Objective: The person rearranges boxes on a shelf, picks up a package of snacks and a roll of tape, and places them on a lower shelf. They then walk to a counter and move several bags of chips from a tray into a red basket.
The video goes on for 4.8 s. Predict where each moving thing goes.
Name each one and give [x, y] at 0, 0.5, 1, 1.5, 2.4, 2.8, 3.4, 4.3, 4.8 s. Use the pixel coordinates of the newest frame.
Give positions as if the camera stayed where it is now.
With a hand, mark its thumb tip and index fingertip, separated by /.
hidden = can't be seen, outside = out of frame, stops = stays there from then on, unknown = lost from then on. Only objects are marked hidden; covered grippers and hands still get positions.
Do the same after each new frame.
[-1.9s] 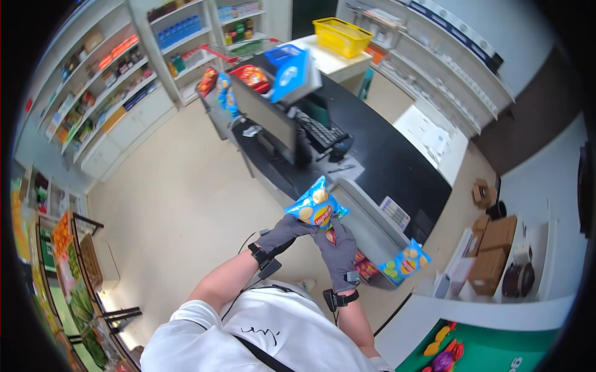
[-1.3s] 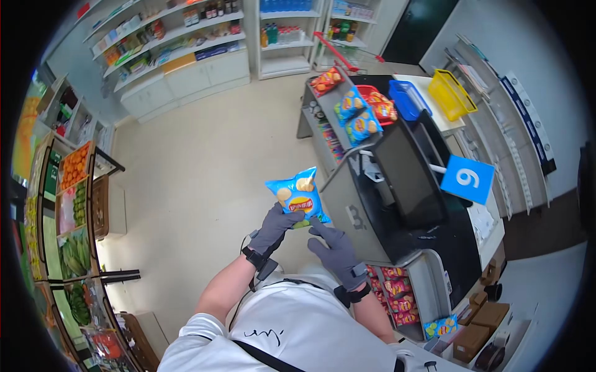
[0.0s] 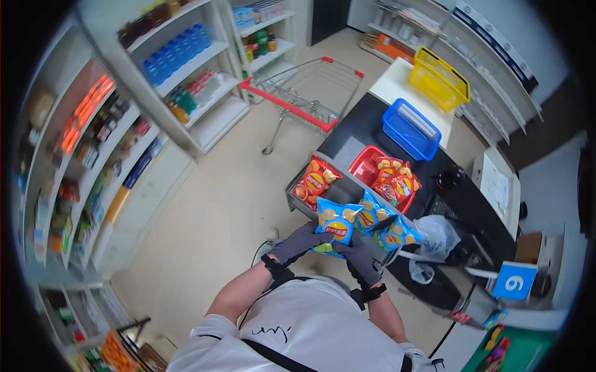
blue Lay's chip bag: [335, 224] [333, 206] [341, 203] [342, 199] [341, 187] [349, 182] [354, 186] [354, 186] [347, 190]
red Lay's chip bag: [316, 181] [316, 181] [318, 185] [311, 181] [302, 202] [311, 209] [330, 174] [382, 166] [382, 166]
left hand: [331, 236]/[330, 229] [310, 189]/[314, 180] [320, 174]/[319, 171] [305, 167]/[305, 165] [310, 181]/[311, 182] [319, 189]/[321, 191] [331, 145]/[337, 147] [328, 196]/[326, 190] [340, 201]/[342, 192]
right hand: [334, 243]/[337, 228] [326, 228]/[334, 221] [331, 223]/[341, 216] [331, 218]/[340, 212] [330, 213]/[344, 208] [336, 206]/[348, 201] [332, 218]/[336, 205] [329, 222]/[333, 215] [332, 220]/[335, 214]

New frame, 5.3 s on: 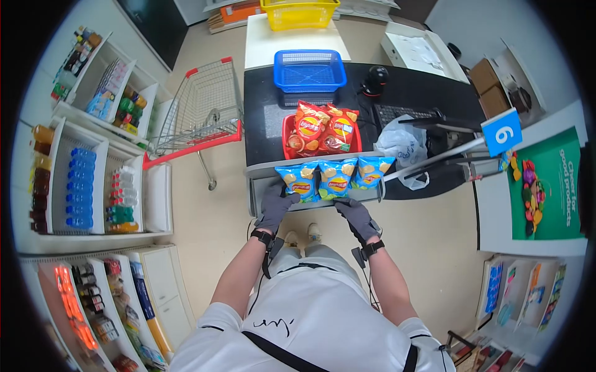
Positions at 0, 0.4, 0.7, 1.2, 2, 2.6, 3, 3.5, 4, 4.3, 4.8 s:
blue Lay's chip bag: [505, 161] [505, 161] [505, 161] [505, 161] [505, 161] [506, 155] [513, 159] [502, 200] [459, 269] [411, 290] [328, 279]
left hand: [298, 197]/[293, 186] [299, 201]/[293, 190] [300, 210]/[283, 195] [446, 229]/[443, 220] [511, 176]/[505, 168] [513, 162]/[507, 154] [520, 168]/[515, 162] [512, 213]/[504, 207] [470, 278]/[459, 274] [425, 297]/[415, 295] [340, 291]/[329, 285]
right hand: [336, 206]/[335, 203] [335, 206]/[336, 196] [375, 233]/[371, 220] [465, 250]/[462, 242] [513, 201]/[511, 197] [514, 162]/[511, 155] [521, 167]/[517, 160] [510, 208]/[503, 199] [473, 274]/[462, 270] [428, 292]/[413, 287] [356, 289]/[336, 277]

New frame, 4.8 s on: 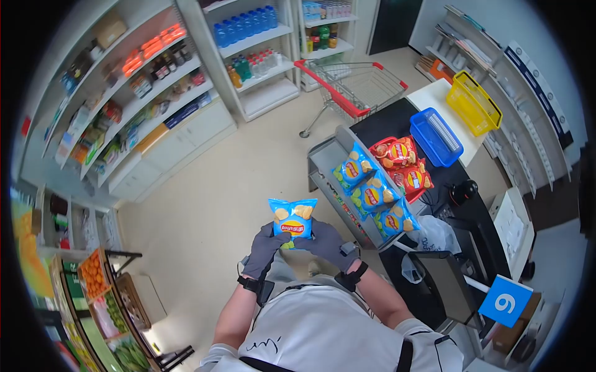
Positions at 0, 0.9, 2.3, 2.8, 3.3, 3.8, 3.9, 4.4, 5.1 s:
blue Lay's chip bag: [292, 221] [338, 145] [338, 151] [336, 148] [336, 152] stops
left hand: [287, 234]/[287, 225] [320, 138]/[330, 130] [323, 145]/[331, 140] [321, 148]/[332, 131] [325, 156]/[335, 132] [326, 150]/[338, 132] [323, 147]/[335, 130] [351, 106]/[359, 93] [406, 151]/[402, 148]
right hand: [297, 243]/[300, 223] [324, 148]/[333, 153] [327, 149]/[336, 151] [329, 153]/[344, 153] [329, 171]/[336, 173] [332, 174]/[339, 175] [332, 171]/[339, 173] [388, 159]/[391, 162] [412, 170]/[415, 182]

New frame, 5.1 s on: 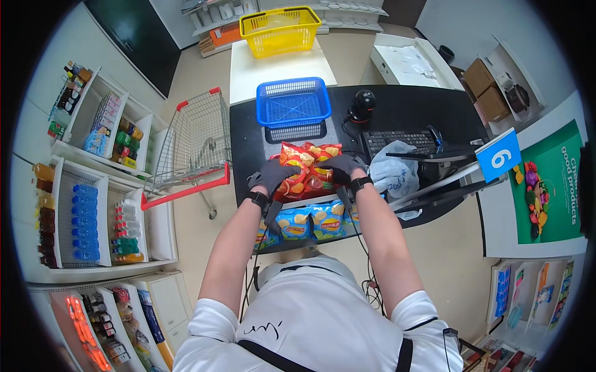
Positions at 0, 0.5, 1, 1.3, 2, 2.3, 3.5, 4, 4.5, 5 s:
red Lay's chip bag: [294, 167] [294, 155] [272, 155] [258, 162] [260, 171] [238, 162] [251, 163] [270, 204] [373, 277] [462, 285]
red Lay's chip bag with white label: [322, 165] [322, 172] [317, 161] [310, 159] [267, 159] [251, 162] [233, 180] [246, 217] [355, 275] [456, 282]
red Lay's chip bag: hidden hidden [282, 181] [282, 181] [282, 181] [285, 175] [292, 164] [348, 193] [419, 300] [475, 310]
left hand: [297, 168]/[289, 162] [294, 149]/[297, 148] [262, 149]/[273, 151] [247, 155]/[259, 154] [255, 160]/[266, 158] [253, 165]/[265, 158] [224, 184]/[237, 175] [229, 217]/[252, 208] [342, 273]/[353, 274] [454, 281]/[456, 279]
right hand: [318, 165]/[329, 163] [316, 142]/[313, 141] [316, 162]/[328, 156] [312, 164]/[324, 157] [277, 163]/[285, 150] [248, 183]/[251, 165] [306, 161]/[312, 155] [362, 214]/[361, 201] [427, 310]/[425, 304] [473, 320]/[472, 319]

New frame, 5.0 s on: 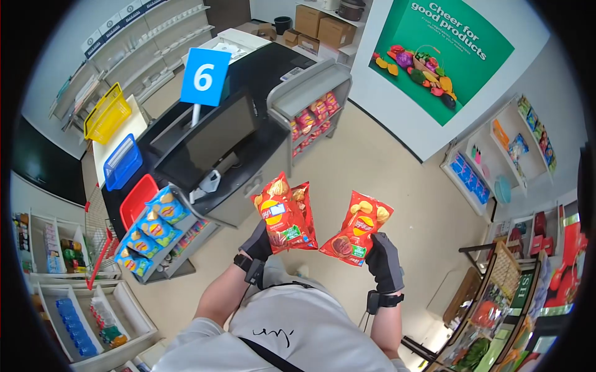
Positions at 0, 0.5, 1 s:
red Lay's chip bag: [304, 213] [325, 138] [306, 110]
red Lay's chip bag with white label: [280, 215] [306, 141] [294, 120]
red Lay's chip bag: [359, 229] [381, 154] [315, 79]
left hand: [278, 215]/[288, 210] [304, 132]/[312, 134] [287, 117]/[292, 116]
right hand: [368, 243]/[368, 241] [388, 169]/[391, 159] [327, 80]/[326, 81]

